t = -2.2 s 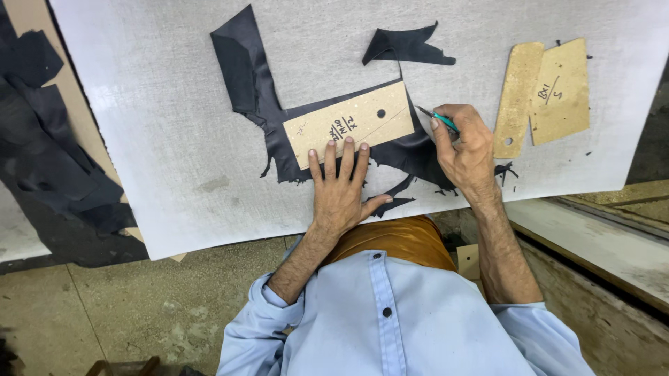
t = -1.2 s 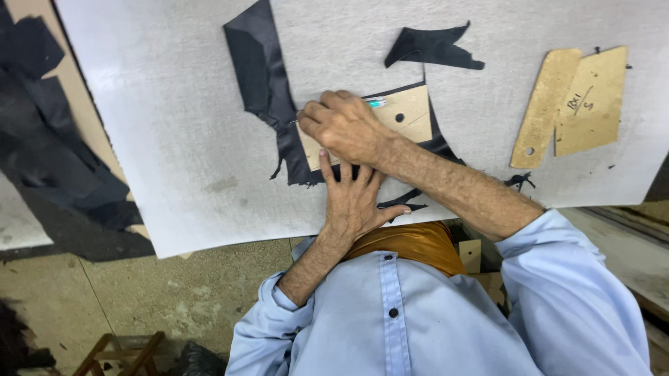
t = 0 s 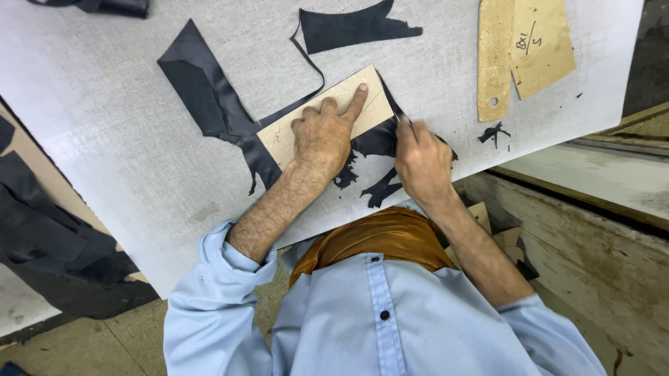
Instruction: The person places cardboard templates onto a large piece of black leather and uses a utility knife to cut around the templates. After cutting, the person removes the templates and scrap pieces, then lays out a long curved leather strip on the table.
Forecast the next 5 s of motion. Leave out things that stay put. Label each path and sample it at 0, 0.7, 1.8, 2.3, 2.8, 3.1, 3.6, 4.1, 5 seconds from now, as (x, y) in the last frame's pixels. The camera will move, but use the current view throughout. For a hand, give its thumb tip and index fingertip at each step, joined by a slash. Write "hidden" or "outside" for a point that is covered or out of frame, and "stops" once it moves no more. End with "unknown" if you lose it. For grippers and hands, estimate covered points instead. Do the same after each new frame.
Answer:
teal utility knife: hidden hidden (358, 142) (501, 74) (442, 121) hidden hidden hidden hidden
wide tan cardboard template marked 2XL: (326, 120) (353, 115) (351, 117) (324, 125) (350, 163) (356, 158) (357, 148) (336, 131) (349, 162)
rectangular black leather cutout: hidden hidden hidden hidden (322, 115) (325, 111) (442, 18) (254, 198) hidden
left hand: (337, 132)/(365, 92) (326, 118)/(379, 84) (316, 127)/(368, 87) (308, 127)/(354, 92) (366, 174)/(367, 145) (335, 153)/(272, 115) (345, 142)/(279, 98) (246, 194)/(236, 176) (216, 192)/(195, 182)
right hand: (407, 124)/(403, 113) (291, 159)/(292, 158) (315, 179)/(310, 174) (434, 103)/(424, 102) (416, 110)/(424, 88) (366, 97)/(382, 84) (441, 50)/(453, 46) (328, 108)/(341, 102) (340, 172)/(341, 148)

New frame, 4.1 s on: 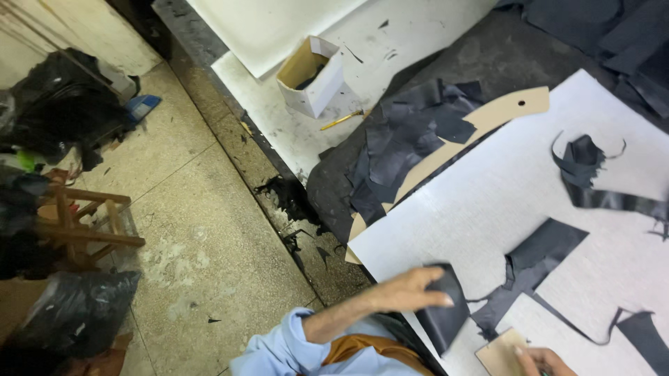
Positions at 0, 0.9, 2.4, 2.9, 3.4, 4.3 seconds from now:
wide tan cardboard template marked 2XL: (510, 360) outside outside stops
ragged L-shaped black leather piece: (520, 277) (520, 277) (499, 315) outside outside hidden
forked black leather scrap: (646, 336) (646, 336) (646, 336) (648, 368) hidden hidden
large black leather piece: (612, 198) (612, 198) (612, 198) (612, 198) (612, 198) outside
left hand: (451, 301)/(448, 283) (437, 273)/(439, 254) (508, 277)/(503, 270) (613, 328)/(612, 322) outside (459, 323)/(457, 327)
right hand: (516, 342)/(526, 353) outside outside outside outside outside

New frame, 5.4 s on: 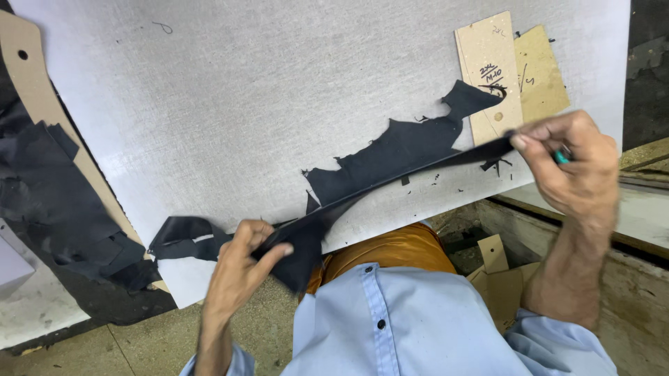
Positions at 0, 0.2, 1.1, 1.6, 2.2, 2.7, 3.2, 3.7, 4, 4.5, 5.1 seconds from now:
teal utility knife: (561, 157) (647, 158) hidden hidden hidden hidden hidden hidden outside stops
wide tan cardboard template marked 2XL: (489, 78) (489, 78) (489, 78) (489, 78) (489, 78) (485, 79) (558, 63) (585, 65) stops
narrow yellow cardboard template: hidden hidden hidden hidden hidden hidden (474, 96) (486, 93) (540, 63) (530, 75) (530, 75)
large black leather piece: (382, 172) (381, 225) (345, 114) (366, 97) (353, 97) (355, 99) (355, 99) (355, 99) (355, 99) (356, 95) (362, 106)
left hand: (282, 251)/(270, 236) (244, 281)/(239, 261) (220, 147)/(208, 143) (276, 139)/(247, 100) (312, 131)/(263, 84) (429, 164)/(410, 102) (419, 147)/(409, 106) (396, 144)/(367, 98) (361, 137)/(312, 101) (395, 198)/(353, 158) (396, 204)/(368, 162)
right hand: (532, 139)/(541, 143) (564, 134)/(571, 136) (313, 122)/(334, 60) (300, 149)/(302, 90) (339, 167)/(357, 115) (470, 138)/(503, 118) (547, 110)/(549, 100) (473, 121)/(494, 104) (534, 88)/(547, 80) (422, 127)/(443, 101) (454, 112)/(468, 104)

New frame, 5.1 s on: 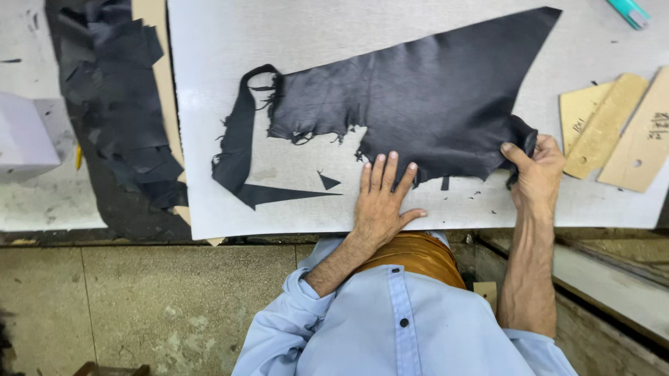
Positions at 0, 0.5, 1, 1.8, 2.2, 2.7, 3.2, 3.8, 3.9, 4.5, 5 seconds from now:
large black leather piece: (429, 110) (416, 106) (394, 100) (405, 133) (533, 67) outside stops
left hand: (426, 215)/(414, 166) (342, 188)/(326, 158) (326, 161)/(318, 144) (382, 173)/(393, 144) (369, 187)/(346, 139) (380, 195)/(370, 147) (413, 227)/(434, 203) (399, 224)/(437, 186) (398, 224)/(437, 185) unknown
right hand: (509, 146)/(525, 142) (490, 157)/(527, 145) (434, 157)/(442, 144) (416, 165)/(419, 133) unknown

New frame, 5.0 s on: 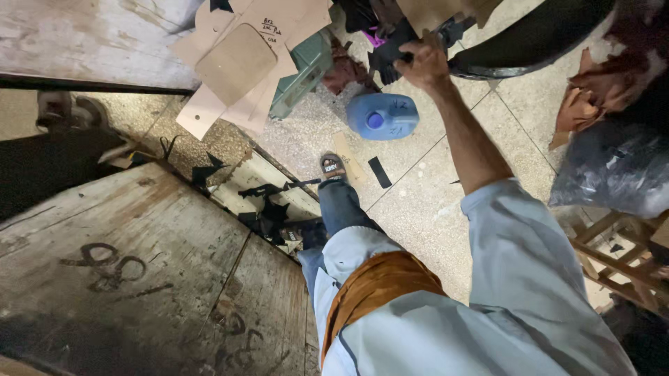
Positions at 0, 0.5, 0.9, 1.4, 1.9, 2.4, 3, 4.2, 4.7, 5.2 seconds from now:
long curved black leather strip: (402, 50) (412, 49) (275, 270) outside outside outside outside outside stops
right hand: (386, 62)/(395, 41) (398, 57)/(388, 42) (273, 279)/(271, 263) outside outside outside outside outside outside outside

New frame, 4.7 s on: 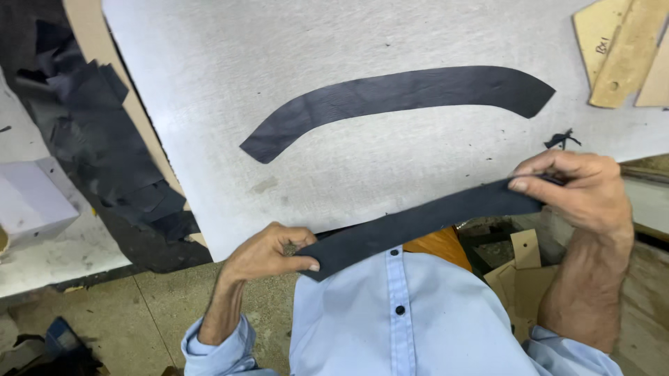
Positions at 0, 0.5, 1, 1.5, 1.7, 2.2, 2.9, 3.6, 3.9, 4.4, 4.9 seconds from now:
long curved black leather strip: (392, 92) (392, 92) (392, 92) (392, 92) (392, 92) (392, 92) (392, 92) (392, 92) (392, 92) (392, 92) (405, 75)
long curved black leather strip: (418, 222) (382, 98) (394, 106) (386, 100) (399, 100) (393, 100) (383, 104) stops
left hand: (316, 264)/(316, 253) (262, 141)/(245, 115) (247, 151)/(233, 136) (247, 149)/(234, 139) (230, 144)/(222, 135) (255, 154)/(240, 146) (246, 158)/(231, 142) (239, 159)/(227, 146) (238, 161)/(230, 148) (248, 155)/(242, 149) (252, 151)/(238, 153)
right hand: (512, 182)/(512, 174) (502, 108)/(520, 78) (561, 97)/(575, 83) (512, 119)/(528, 104) (528, 125)/(534, 108) (536, 112)/(546, 92) (453, 129)/(467, 97) (426, 138)/(455, 96) (475, 114)/(493, 87) (525, 104)/(545, 93) (538, 94)/(544, 95)

